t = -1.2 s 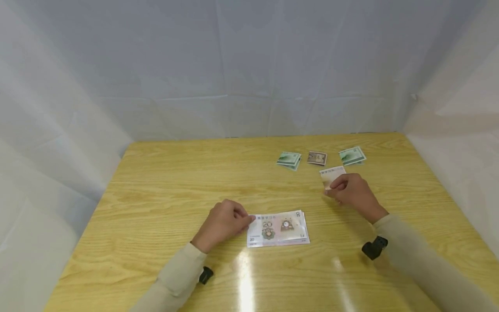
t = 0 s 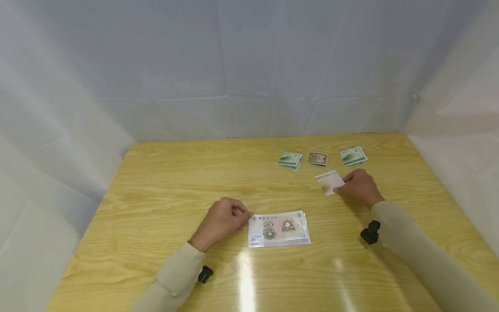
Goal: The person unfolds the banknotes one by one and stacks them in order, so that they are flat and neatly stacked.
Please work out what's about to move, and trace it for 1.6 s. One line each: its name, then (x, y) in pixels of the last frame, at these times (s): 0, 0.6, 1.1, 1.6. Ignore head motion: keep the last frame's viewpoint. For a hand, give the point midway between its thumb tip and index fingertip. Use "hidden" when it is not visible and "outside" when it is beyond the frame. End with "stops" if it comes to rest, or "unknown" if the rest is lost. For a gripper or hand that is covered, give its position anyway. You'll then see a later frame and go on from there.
pink 20 banknote: (330, 182) (323, 185) (319, 187) (311, 190)
right hand: (329, 186) (323, 188) (318, 189) (313, 187)

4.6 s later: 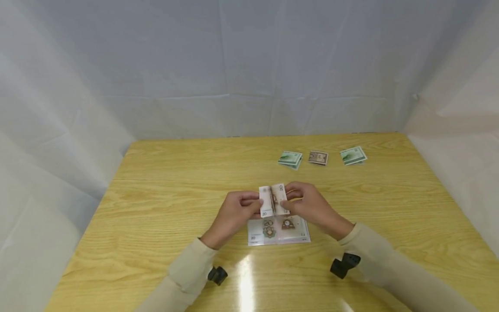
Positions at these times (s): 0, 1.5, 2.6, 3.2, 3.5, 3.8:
pink 20 banknote: (274, 200) (278, 211) (278, 225) stops
left hand: (257, 199) (246, 209) (247, 226) (246, 228) (244, 222) (245, 215)
right hand: (272, 197) (289, 207) (292, 221) (294, 223) (295, 211) (297, 190)

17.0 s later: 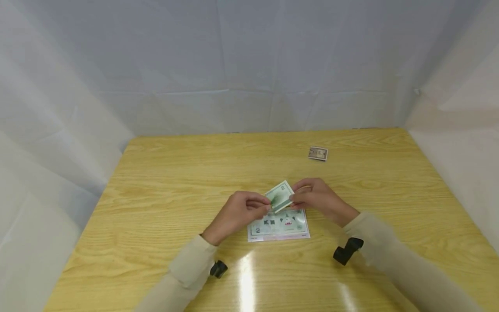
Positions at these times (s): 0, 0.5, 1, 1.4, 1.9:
green 2 banknote: (280, 197) (273, 199) (270, 204) stops
right hand: (283, 193) (270, 198) (262, 203) stops

